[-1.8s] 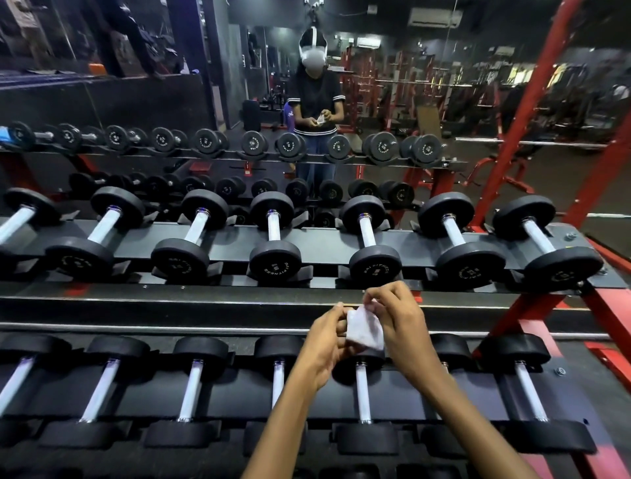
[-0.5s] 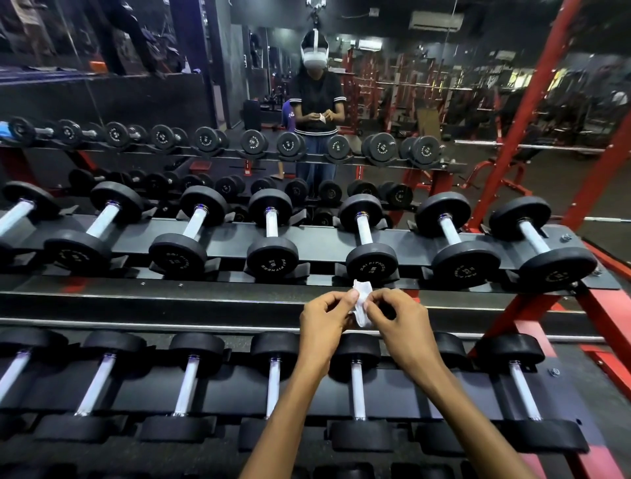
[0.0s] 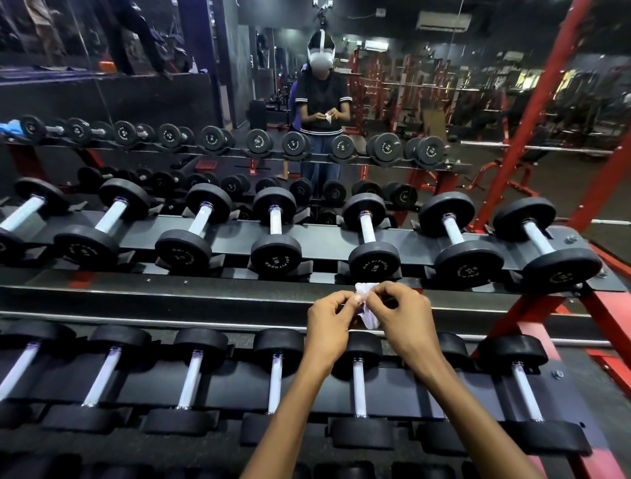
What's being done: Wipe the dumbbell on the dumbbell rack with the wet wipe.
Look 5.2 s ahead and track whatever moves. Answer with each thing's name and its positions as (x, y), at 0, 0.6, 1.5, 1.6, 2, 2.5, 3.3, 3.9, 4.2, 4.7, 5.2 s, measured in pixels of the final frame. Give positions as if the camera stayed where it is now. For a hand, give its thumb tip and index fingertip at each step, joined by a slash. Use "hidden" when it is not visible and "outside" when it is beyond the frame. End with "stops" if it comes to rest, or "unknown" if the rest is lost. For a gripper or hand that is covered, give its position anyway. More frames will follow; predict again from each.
white wet wipe: (368, 305) (354, 309) (353, 315) (349, 313) (348, 311) (364, 294) (406, 271) (403, 240) (388, 248) (378, 254) (383, 253)
left hand: (358, 295)/(368, 306) (328, 291)/(333, 297) (336, 302)/(345, 294) (339, 302)/(341, 289) (334, 292)/(342, 292) (358, 295)/(361, 284) (384, 271)/(379, 260) (336, 228)/(322, 218) (334, 233)/(328, 218) stops
right hand: (367, 292)/(364, 303) (389, 296)/(384, 292) (365, 296)/(362, 292) (357, 303)/(354, 291) (355, 294)/(354, 298) (368, 297)/(365, 281) (401, 275)/(398, 270) (404, 240)/(401, 232) (390, 248)/(385, 244) (382, 258)/(369, 254) (383, 252)/(374, 254)

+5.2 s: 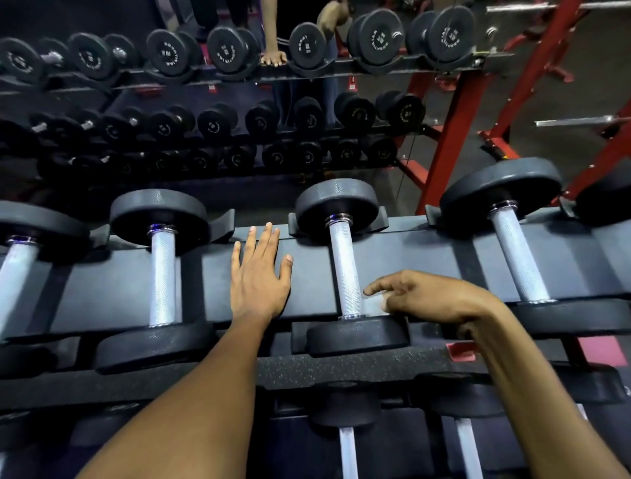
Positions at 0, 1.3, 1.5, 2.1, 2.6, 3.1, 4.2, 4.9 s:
white wet wipe: (375, 305) (398, 308) (363, 306) (357, 273) (359, 233) (374, 298) (348, 266) (338, 286)
right hand: (374, 306)/(358, 305) (398, 305)/(378, 305) (370, 307)/(348, 303) (358, 265)/(351, 263) (363, 244)/(356, 243) (374, 295)/(367, 296) (362, 274)/(349, 277) (361, 280)/(337, 281)

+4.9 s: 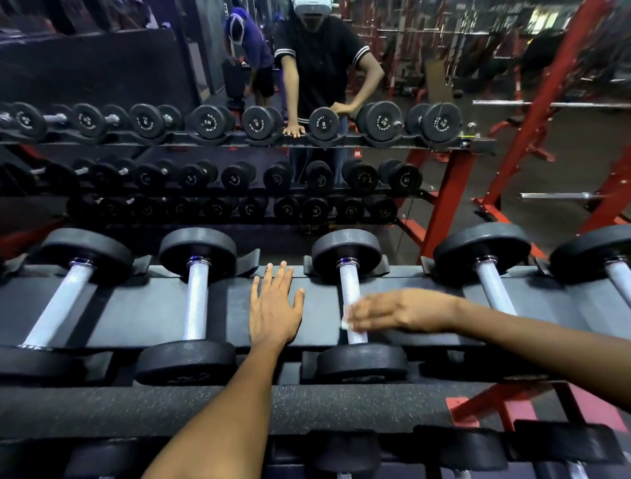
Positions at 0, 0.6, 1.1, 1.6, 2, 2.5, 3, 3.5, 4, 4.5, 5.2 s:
white wet wipe: (347, 318) hidden hidden hidden (343, 333) (342, 266) (352, 270) (362, 274) (362, 276) (366, 277) (353, 278)
right hand: (367, 314)/(346, 315) (360, 321)/(343, 336) (343, 310)/(344, 311) (385, 290)/(359, 287) (359, 315)/(339, 312) (360, 272)/(339, 270) (370, 281)/(357, 271) (362, 268)/(366, 264) (363, 265)/(358, 256) (357, 269)/(348, 267) (345, 276)/(345, 276)

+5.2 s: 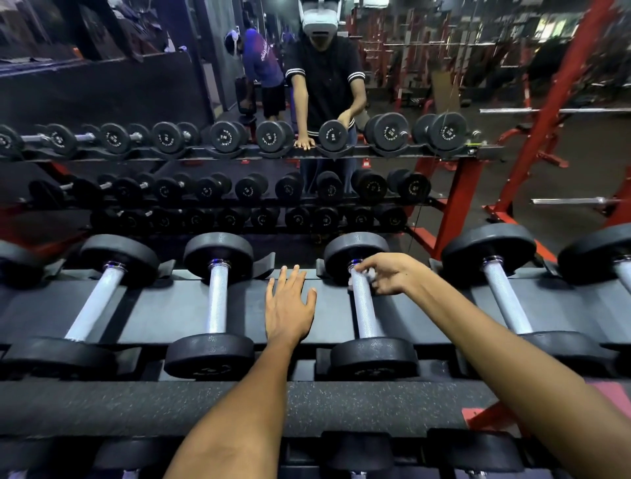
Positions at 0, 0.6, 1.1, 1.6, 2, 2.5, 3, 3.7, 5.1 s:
white wet wipe: (363, 278) hidden hidden (349, 269) (352, 281) (366, 267) (376, 299) hidden (416, 314)
left hand: (310, 286)/(302, 266) (311, 290)/(288, 268) (310, 290)/(290, 269) (311, 291)/(290, 270) (310, 291)/(289, 271) (312, 292)/(290, 270) (311, 291)/(290, 270) (311, 292)/(288, 269) (315, 288)/(298, 277)
right hand: (356, 276)/(356, 275) (351, 283)/(356, 287) (357, 277)/(356, 282) (364, 278)/(365, 284) (377, 288)/(372, 280) (356, 263)/(358, 258) (377, 306)/(372, 304) (356, 309)/(348, 316) (414, 311)/(414, 308)

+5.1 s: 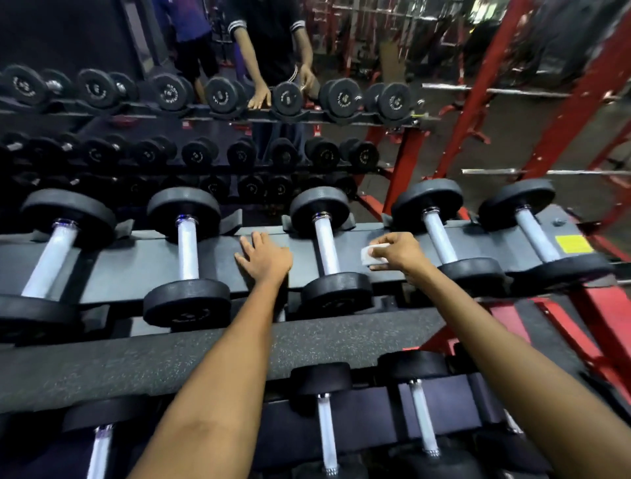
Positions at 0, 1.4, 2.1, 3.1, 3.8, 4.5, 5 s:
white wet wipe: (374, 255) (460, 263) (439, 270) hidden (463, 261) (458, 264) (443, 237)
left hand: (284, 239)/(267, 232) (407, 239)/(379, 220) (399, 238)/(378, 222) (404, 238)/(378, 222) (395, 240)/(377, 223) (401, 238)/(377, 222) (401, 238)/(377, 221)
right hand: (373, 253)/(372, 250) (462, 268)/(450, 267) (461, 275)/(441, 269) (443, 262)/(440, 263) (484, 262)/(463, 267) (457, 264)/(443, 269) (447, 241)/(436, 236)

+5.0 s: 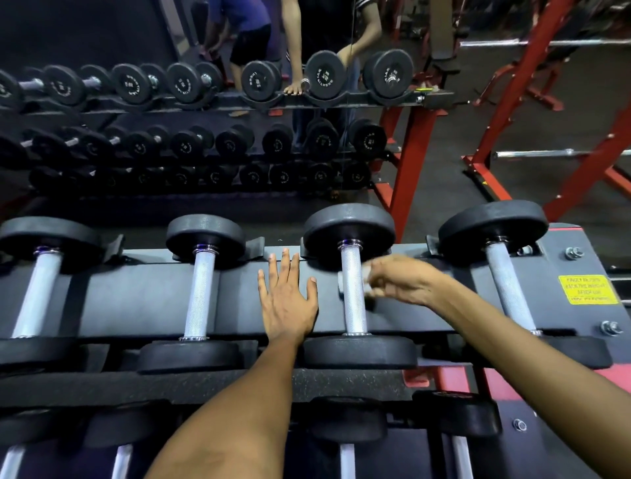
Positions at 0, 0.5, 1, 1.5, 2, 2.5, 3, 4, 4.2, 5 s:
white wet wipe: (362, 279) (367, 270) (369, 320) (341, 264) (342, 312) hidden hidden (355, 252) (384, 258) hidden
right hand: (367, 285)/(351, 279) (369, 283)/(360, 277) (370, 314)/(357, 311) (362, 271)/(348, 278) (364, 289)/(346, 292) (351, 301)/(349, 306) (342, 320)/(341, 328) (380, 256)/(360, 252) (387, 259)/(378, 261) (355, 251)/(342, 253)

